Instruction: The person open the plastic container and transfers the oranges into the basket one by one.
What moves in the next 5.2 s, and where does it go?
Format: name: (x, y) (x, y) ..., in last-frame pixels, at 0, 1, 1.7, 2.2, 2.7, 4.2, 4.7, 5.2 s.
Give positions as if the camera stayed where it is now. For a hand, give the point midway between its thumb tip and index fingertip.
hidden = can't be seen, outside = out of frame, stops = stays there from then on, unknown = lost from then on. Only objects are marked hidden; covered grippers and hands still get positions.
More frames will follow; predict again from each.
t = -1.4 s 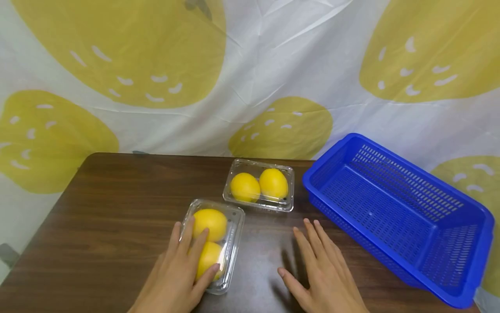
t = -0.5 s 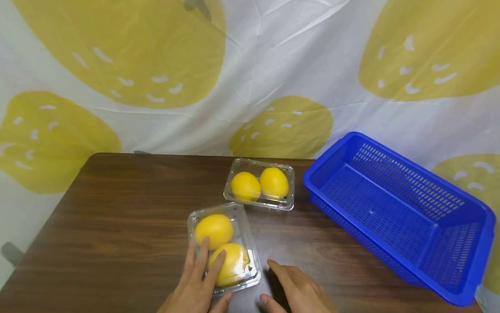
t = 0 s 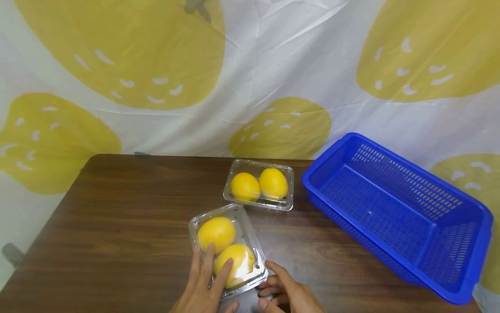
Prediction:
clear plastic clamshell container: (228, 250) (237, 249) (242, 247) (244, 245) (244, 243) (246, 239) stops
yellow orange: (216, 234) (221, 238) (225, 236) (227, 237) (227, 237) (229, 238) (230, 241) (231, 244)
yellow orange: (234, 264) (251, 257) (258, 251) (261, 247) (263, 242) (265, 238) stops
left hand: (240, 274) (249, 275) (260, 269) (268, 264) (274, 259) (279, 253) (279, 253) (282, 248)
right hand: (264, 272) (282, 256) (289, 250) (288, 253) (284, 254) (285, 250) (287, 253) (287, 255)

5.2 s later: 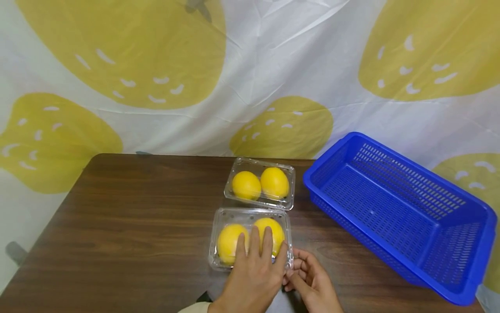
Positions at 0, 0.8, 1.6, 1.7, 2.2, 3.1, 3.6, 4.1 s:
left hand: (283, 247) (289, 253) (290, 251) (290, 251) (291, 249) (284, 253) (276, 249) (265, 251)

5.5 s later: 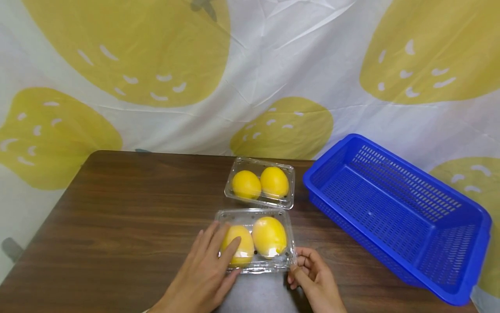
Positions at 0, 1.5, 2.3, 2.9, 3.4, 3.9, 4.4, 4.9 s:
left hand: (242, 249) (232, 251) stops
right hand: (292, 253) (292, 253) (292, 253) (287, 257) (269, 267) (250, 270) (236, 269) (231, 269)

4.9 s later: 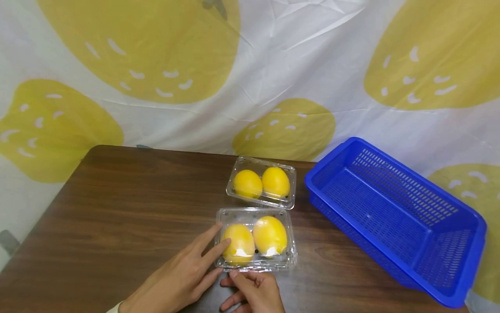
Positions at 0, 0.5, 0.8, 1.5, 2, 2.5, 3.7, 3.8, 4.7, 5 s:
left hand: (230, 250) (229, 251) (229, 251) (229, 251) (231, 249) (233, 250) (236, 247) (233, 247) (234, 228) (230, 217)

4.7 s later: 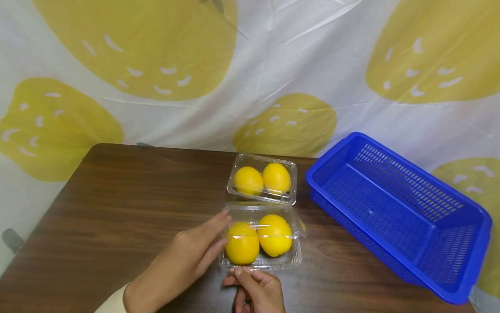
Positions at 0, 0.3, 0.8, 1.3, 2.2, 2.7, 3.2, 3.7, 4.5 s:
left hand: (234, 225) (230, 214) (226, 207) (228, 202) (226, 212) (228, 231) (224, 240) (226, 245) (227, 245)
right hand: (235, 262) (235, 264) (233, 268) (232, 270) (232, 270) (233, 270) (232, 270) (232, 272) (234, 287)

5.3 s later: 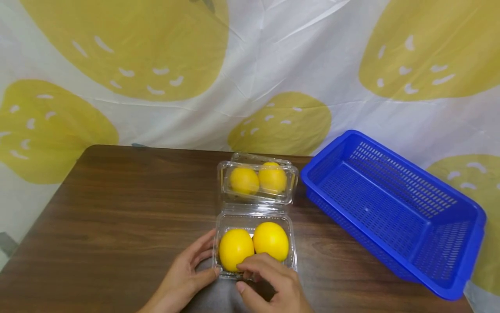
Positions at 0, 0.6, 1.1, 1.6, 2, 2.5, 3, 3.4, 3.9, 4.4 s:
yellow orange: (270, 243) (270, 243) (270, 243) (270, 243) (265, 235) (265, 233) (264, 232) (263, 237) (262, 243) (261, 249)
right hand: (241, 269) (244, 253) (242, 246) (239, 242) (238, 244) (237, 245) (241, 240) stops

